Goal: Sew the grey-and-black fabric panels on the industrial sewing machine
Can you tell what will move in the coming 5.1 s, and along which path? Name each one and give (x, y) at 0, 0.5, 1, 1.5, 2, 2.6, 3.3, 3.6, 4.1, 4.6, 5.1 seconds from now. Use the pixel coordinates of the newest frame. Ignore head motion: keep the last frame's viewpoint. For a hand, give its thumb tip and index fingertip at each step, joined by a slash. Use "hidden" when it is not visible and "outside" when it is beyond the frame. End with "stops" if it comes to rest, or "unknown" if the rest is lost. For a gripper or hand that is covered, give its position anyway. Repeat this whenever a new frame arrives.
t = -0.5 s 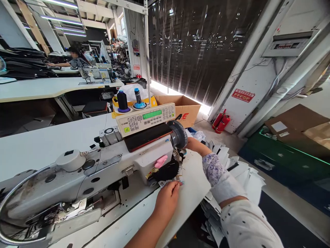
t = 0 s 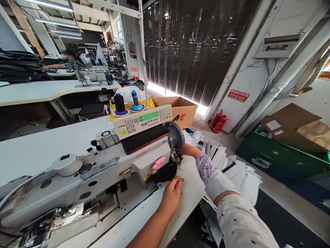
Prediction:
blue-handled thread snips: hidden hidden hidden hidden hidden (189, 149) (182, 150) (182, 149) (183, 149) (184, 150) (185, 151)
left hand: (180, 184)/(184, 184) (163, 206)/(170, 196) (166, 204)/(170, 196) (173, 215)/(174, 205) (172, 214)/(173, 205) (169, 203)/(171, 197) stops

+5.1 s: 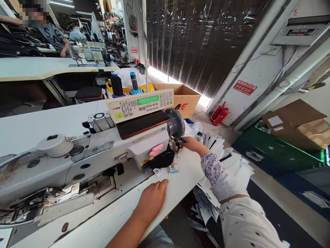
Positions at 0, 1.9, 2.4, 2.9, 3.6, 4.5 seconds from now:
blue-handled thread snips: (182, 141) hidden hidden hidden hidden (67, 240)

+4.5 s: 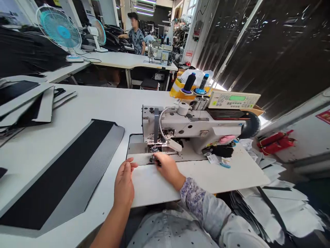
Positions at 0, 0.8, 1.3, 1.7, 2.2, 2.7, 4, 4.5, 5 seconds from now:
blue-handled thread snips: (156, 161) (156, 155) (156, 152) (166, 166) (165, 165) (164, 163) (164, 170) (179, 156) (176, 164)
left hand: (130, 163)/(134, 161) (149, 176)/(155, 174) (151, 164)/(157, 160) (155, 175)/(161, 170) (174, 200)/(181, 197) (182, 202)/(188, 199) (151, 158)/(157, 153) (131, 151)/(128, 159) (125, 128)/(123, 131)
right hand: (157, 166)/(151, 158) (161, 154)/(155, 149) (160, 158)/(154, 151) (171, 167)/(163, 159) (163, 154)/(155, 148) (161, 164)/(160, 157) (166, 172)/(161, 171) (179, 156)/(176, 153) (169, 153)/(167, 152)

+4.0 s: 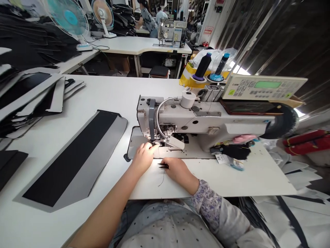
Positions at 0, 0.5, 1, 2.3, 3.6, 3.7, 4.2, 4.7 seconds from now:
blue-handled thread snips: (164, 166) (182, 152) (177, 161) (164, 162) (157, 182) (157, 167) (134, 157) (148, 164)
grey-and-black fabric panel: (81, 158) (81, 158) (81, 158) (74, 160) (79, 188) (79, 188) (70, 193) (75, 201)
left hand: (152, 152)/(158, 147) (131, 144)/(129, 151) (126, 119)/(125, 122) (116, 142)/(117, 142) (130, 178)/(139, 175) (131, 178)/(139, 175) (112, 169)/(118, 163) (118, 185)/(128, 181)
right hand: (167, 168)/(162, 167) (182, 152)/(180, 148) (170, 149)/(170, 147) (162, 165)/(161, 159) (152, 192)/(149, 182) (156, 173)/(154, 163) (123, 167)/(128, 167) (141, 171)/(144, 169)

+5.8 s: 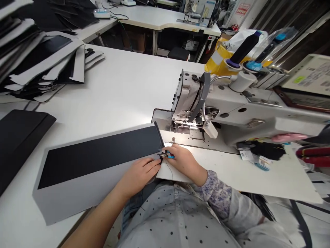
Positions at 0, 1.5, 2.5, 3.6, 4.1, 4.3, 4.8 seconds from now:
blue-handled thread snips: (168, 155) (261, 140) (246, 130) stops
grey-and-black fabric panel: (101, 167) (102, 168) (109, 169) (120, 148) (125, 138) (121, 142) (111, 164)
left hand: (154, 171)/(160, 168) (151, 169)/(161, 167) (163, 164)/(169, 162) (168, 145)/(170, 143) (171, 136)/(173, 133) (168, 140)/(170, 137) (158, 140)/(162, 139)
right hand: (167, 157)/(164, 150) (254, 142)/(271, 133) (167, 142)/(171, 147) (193, 131)/(191, 127) (193, 132)/(191, 127) (190, 136)/(186, 132) (164, 159)/(160, 152)

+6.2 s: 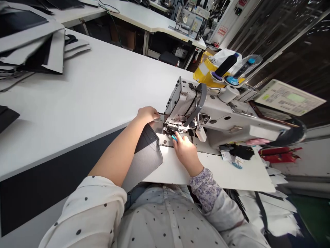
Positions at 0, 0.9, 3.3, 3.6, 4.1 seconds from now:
blue-handled thread snips: (174, 136) (163, 139) (232, 141) (222, 136) (222, 136)
grey-and-black fabric panel: (82, 176) (82, 176) (82, 176) (96, 172) (98, 172)
left hand: (159, 118)/(158, 117) (163, 130)/(161, 131) (159, 105)/(159, 101) (158, 155)/(166, 149) (159, 162)/(158, 149)
right hand: (175, 140)/(176, 132) (163, 142)/(164, 134) (223, 145)/(237, 139) (218, 149)/(228, 143) (162, 146)/(157, 142)

